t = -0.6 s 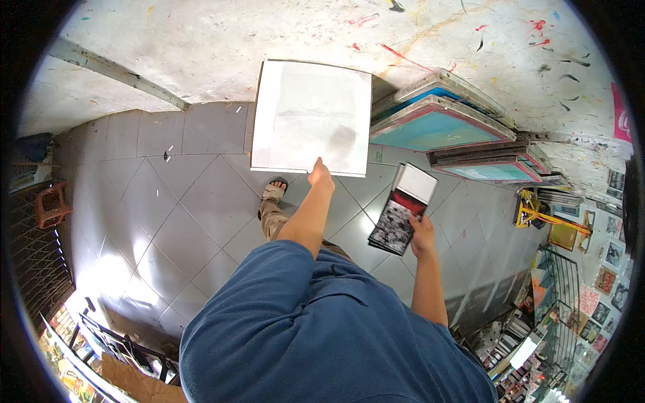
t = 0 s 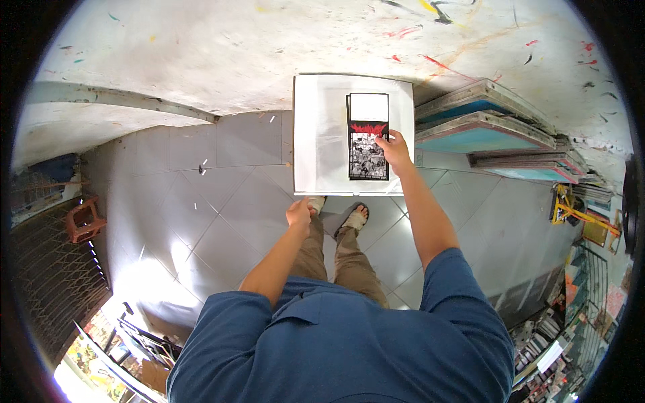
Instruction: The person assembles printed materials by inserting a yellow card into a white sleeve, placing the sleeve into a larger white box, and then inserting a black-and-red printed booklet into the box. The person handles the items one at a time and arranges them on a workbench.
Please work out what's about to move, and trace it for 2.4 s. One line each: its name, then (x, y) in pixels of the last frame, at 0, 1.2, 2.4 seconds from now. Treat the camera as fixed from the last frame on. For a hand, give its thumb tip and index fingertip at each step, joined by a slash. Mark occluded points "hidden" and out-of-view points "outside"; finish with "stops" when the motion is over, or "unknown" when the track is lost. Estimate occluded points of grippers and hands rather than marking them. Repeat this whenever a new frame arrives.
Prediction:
left hand: (307, 195)/(308, 199) (390, 342)/(386, 334) outside
right hand: (377, 141)/(389, 133) (306, 361)/(305, 361) outside

